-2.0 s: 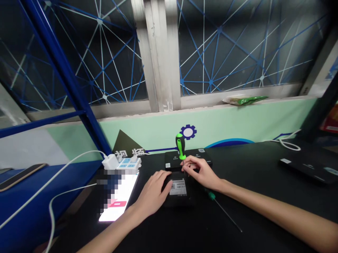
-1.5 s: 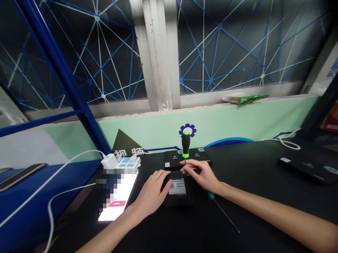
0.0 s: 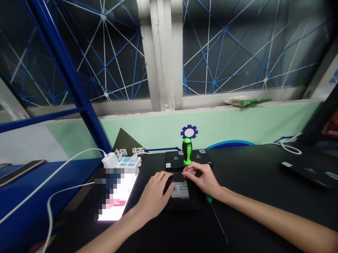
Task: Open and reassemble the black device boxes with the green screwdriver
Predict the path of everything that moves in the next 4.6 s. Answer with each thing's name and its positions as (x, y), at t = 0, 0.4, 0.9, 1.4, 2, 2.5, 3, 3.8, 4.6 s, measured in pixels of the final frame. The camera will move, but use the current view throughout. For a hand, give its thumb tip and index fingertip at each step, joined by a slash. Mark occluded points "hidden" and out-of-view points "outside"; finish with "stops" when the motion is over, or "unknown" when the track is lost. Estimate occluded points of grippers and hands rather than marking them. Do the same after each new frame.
green and black screwdriver: (187, 153) (192, 154) (192, 154) (190, 154) (190, 153) (192, 157) (194, 156) (192, 156) (188, 154)
right hand: (183, 173)/(185, 175) (187, 172)/(183, 170) (188, 171)/(183, 170) (187, 171)/(185, 172) (188, 172)/(185, 174) (191, 173)/(185, 172) (189, 173)/(186, 173) stops

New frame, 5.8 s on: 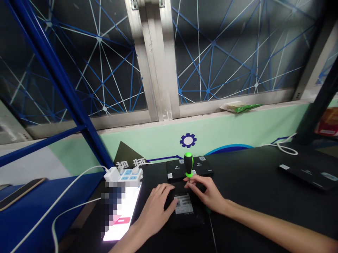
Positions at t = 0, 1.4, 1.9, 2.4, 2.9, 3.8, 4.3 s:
green and black screwdriver: (189, 167) (199, 160) (188, 164) stops
left hand: (177, 198)/(178, 190) (175, 197)/(171, 186) stops
right hand: (189, 185)/(188, 188) (192, 176)/(190, 176) (188, 181)/(187, 184) stops

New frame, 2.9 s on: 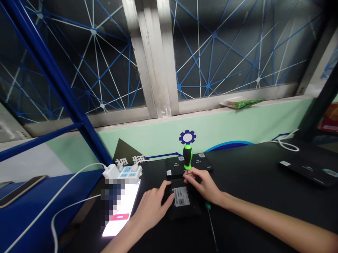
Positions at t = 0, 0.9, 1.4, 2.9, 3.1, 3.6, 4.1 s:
left hand: (172, 193)/(171, 184) (172, 193)/(171, 185) (173, 193)/(171, 185) (172, 193)/(171, 185) (172, 193)/(171, 184) (172, 194)/(168, 188) (170, 194)/(159, 205)

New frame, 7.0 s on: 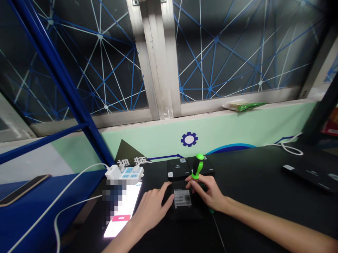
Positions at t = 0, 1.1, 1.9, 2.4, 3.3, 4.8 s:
green and black screwdriver: (198, 168) (191, 165) (188, 165) (189, 165) (207, 150) (215, 194)
left hand: (174, 194)/(171, 184) (173, 194)/(171, 184) (173, 194)/(171, 184) (173, 194)/(171, 184) (172, 194)/(172, 189) (177, 202)/(171, 183)
right hand: (192, 183)/(187, 183) (189, 183)/(190, 185) (191, 184)/(189, 185) (189, 183)/(191, 182) (203, 160)/(199, 159) (211, 185)/(219, 188)

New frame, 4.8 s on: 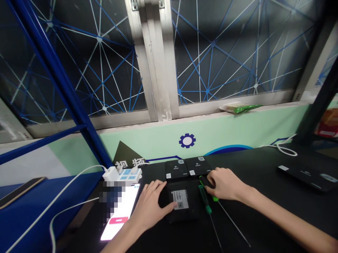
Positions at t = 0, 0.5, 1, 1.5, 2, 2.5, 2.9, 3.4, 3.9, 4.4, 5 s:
green and black screwdriver: (213, 195) (231, 223) stops
black device box: (181, 202) (182, 202) (180, 202) (181, 194) (176, 200) (176, 204) (178, 200) (177, 203) (156, 203) (153, 200) (153, 177)
left hand: (175, 203)/(169, 184) (170, 193)/(171, 186) (158, 180)/(167, 179) (157, 177)/(166, 179) (161, 181)/(167, 183) (165, 184)/(167, 184) (171, 196)/(170, 191) (194, 223)/(189, 193) (167, 210)/(166, 187) (171, 217)/(164, 188) (172, 188)/(164, 172)
right hand: (208, 186)/(216, 188) (191, 216)/(183, 183) (192, 223)/(183, 178) (194, 199)/(187, 190) (195, 215)/(182, 207) (194, 216)/(183, 204) (192, 210)/(181, 191) (199, 190)/(190, 186) (197, 191)/(192, 193) stops

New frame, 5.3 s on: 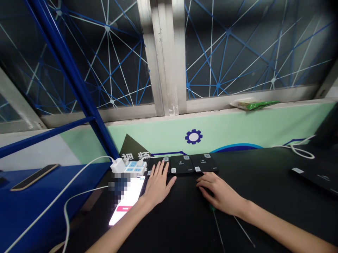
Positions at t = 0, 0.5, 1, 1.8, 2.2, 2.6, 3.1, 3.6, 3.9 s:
black device box: (182, 164) (183, 166) (184, 182) (184, 193) (183, 196) (183, 196) (184, 197) (185, 191) (186, 189)
left hand: (176, 177)/(169, 163) (184, 183)/(181, 167) (186, 210)/(183, 184) (177, 195)/(182, 185) (173, 186)/(177, 181) (171, 182)/(175, 180) (167, 181)/(174, 179) (161, 176)/(170, 173) (161, 176)/(169, 173)
right hand: (202, 188)/(197, 189) (203, 188)/(197, 188) (203, 188)/(193, 178) (203, 188)/(193, 181) (197, 206)/(188, 179) (196, 212)/(187, 178) (197, 215)/(187, 178) (198, 202)/(191, 170) (201, 190)/(193, 176)

